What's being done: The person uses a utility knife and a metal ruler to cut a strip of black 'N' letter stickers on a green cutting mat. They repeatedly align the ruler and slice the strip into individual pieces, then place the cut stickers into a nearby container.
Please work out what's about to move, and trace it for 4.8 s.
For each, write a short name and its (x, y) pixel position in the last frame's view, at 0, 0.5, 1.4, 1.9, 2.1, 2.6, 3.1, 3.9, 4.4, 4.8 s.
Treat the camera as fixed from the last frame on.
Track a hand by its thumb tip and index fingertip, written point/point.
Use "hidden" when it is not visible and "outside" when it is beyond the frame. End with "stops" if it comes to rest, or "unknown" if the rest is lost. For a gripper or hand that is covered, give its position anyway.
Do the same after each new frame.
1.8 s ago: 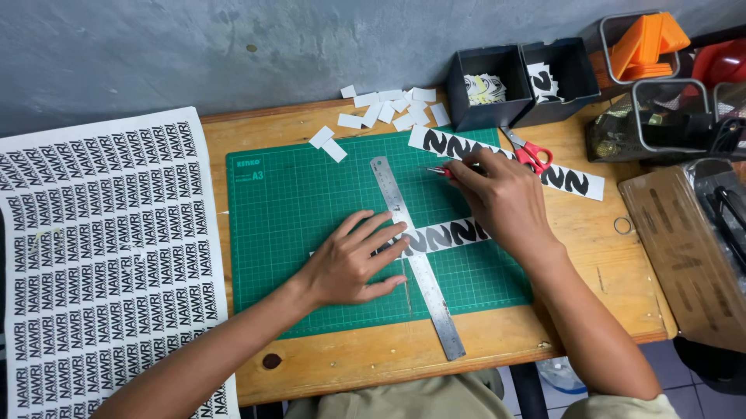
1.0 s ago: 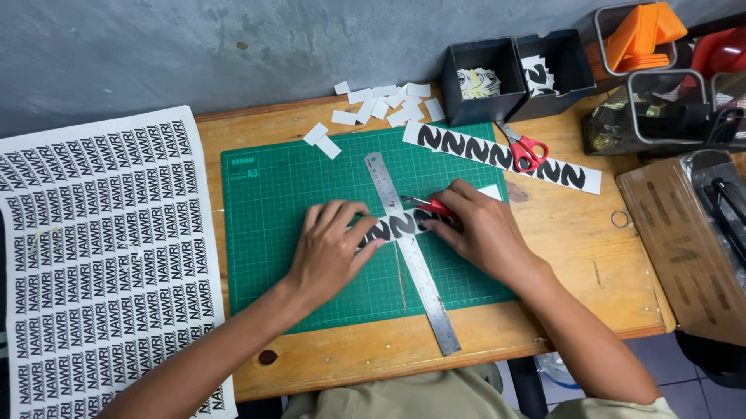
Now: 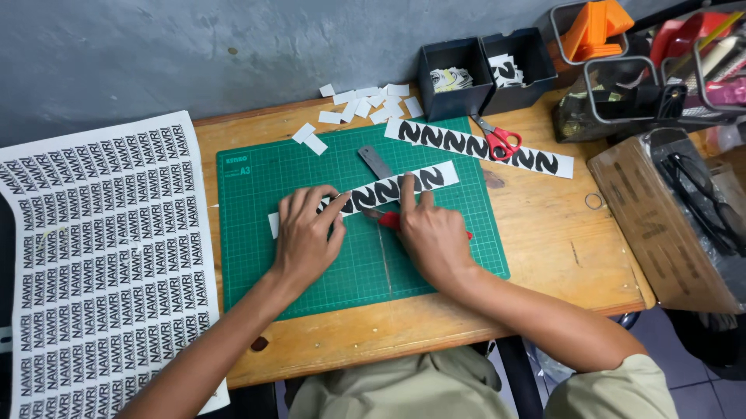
metal ruler: (402, 209) (468, 209) (428, 226) stops
red utility knife: (394, 221) (464, 169) (431, 186) (438, 184) (452, 174) (462, 169) (456, 169) (441, 172) (451, 172) (450, 170)
strip of black N stickers: (364, 198) (361, 198) (365, 198) (364, 200) (360, 200) (362, 199) (355, 199) (343, 211) stops
left hand: (337, 216)/(349, 196) (332, 221)/(358, 204) (358, 241)/(365, 196) (407, 209)/(402, 175) (430, 226)/(407, 178) (438, 244)/(415, 187) (441, 243)/(430, 179) (434, 242)/(420, 180) stops
right hand: (406, 231)/(411, 176) (460, 192)/(459, 144) (430, 205)/(426, 171) (432, 205)/(427, 188) (443, 194)/(442, 189) (458, 187)/(460, 158) (448, 186)/(455, 168) (435, 188)/(438, 171) (439, 189)/(444, 170) (440, 187)/(445, 173)

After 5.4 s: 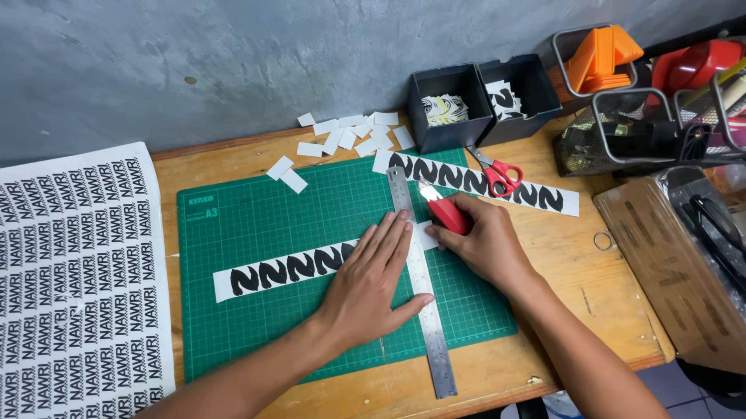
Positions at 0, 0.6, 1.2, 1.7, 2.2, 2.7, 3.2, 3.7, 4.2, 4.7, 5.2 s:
metal ruler: (421, 278) (421, 276) (419, 273) (417, 265) stops
strip of black N stickers: (326, 260) (326, 259) (326, 260) (323, 248) stops
left hand: (434, 297)/(413, 226) (433, 295)/(412, 226) (432, 292)/(411, 222) (428, 286)/(409, 216) (424, 281)/(409, 212) (421, 274)/(410, 213) (422, 278)/(412, 216) (420, 276)/(412, 213) (427, 281)/(409, 219) stops
right hand: (434, 231)/(437, 215) (435, 234)/(437, 216) (435, 230)/(438, 215) (435, 226)/(431, 211) (433, 222)/(434, 206) (432, 219)/(435, 201) (433, 221)/(435, 203) (432, 221)/(436, 201) stops

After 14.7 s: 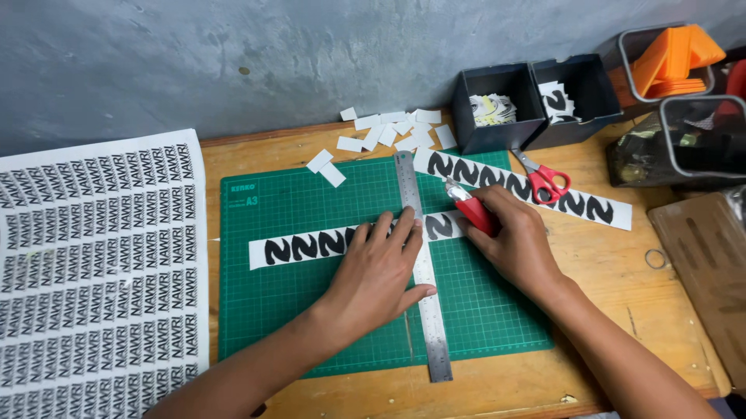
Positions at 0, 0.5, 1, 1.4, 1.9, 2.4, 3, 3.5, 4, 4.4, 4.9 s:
red utility knife: (472, 209) (471, 212) (471, 210) (472, 207) (472, 209) (471, 210) (470, 210) (470, 209) (466, 229) (440, 239) (431, 238)
right hand: (463, 228)/(465, 202) (462, 228)/(462, 201) (464, 227)/(463, 200) (461, 220)/(466, 205) (462, 221)/(467, 204) (463, 226)/(463, 199) (464, 227)/(463, 200) (463, 227)/(464, 200) (450, 249)/(459, 203) (442, 270)/(441, 220) (431, 267)/(437, 221)

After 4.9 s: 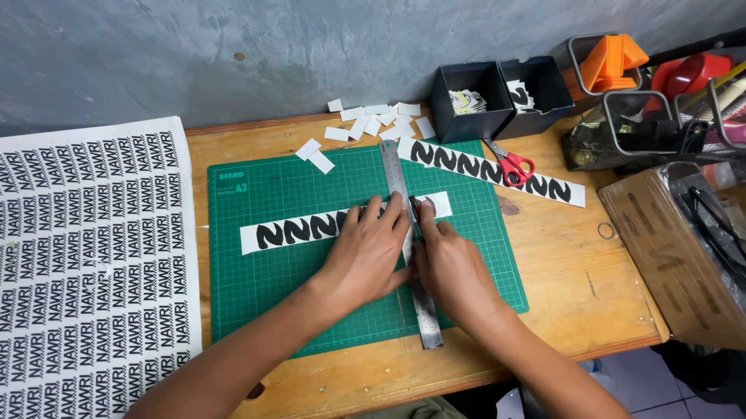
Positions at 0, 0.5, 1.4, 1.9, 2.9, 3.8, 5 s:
red utility knife: (420, 219) (414, 228) (421, 221) (418, 239) (447, 206) (452, 201) (450, 195)
strip of black N stickers: (346, 222) (345, 222) (346, 223) (345, 223) (332, 225) stops
single N sticker piece: hidden hidden hidden hidden (429, 210) (419, 226) (438, 212)
left hand: (412, 275)/(402, 214) (406, 272)/(403, 216) (419, 274)/(401, 215) (413, 273)/(400, 218) (415, 273)/(412, 214) (413, 220)/(417, 213) (425, 260)/(412, 194)
right hand: (420, 245)/(424, 204) (419, 258)/(421, 211) (421, 244)/(425, 204) (422, 271)/(422, 227) (446, 230)/(454, 204) (427, 226)/(438, 205) (443, 224)/(454, 205)

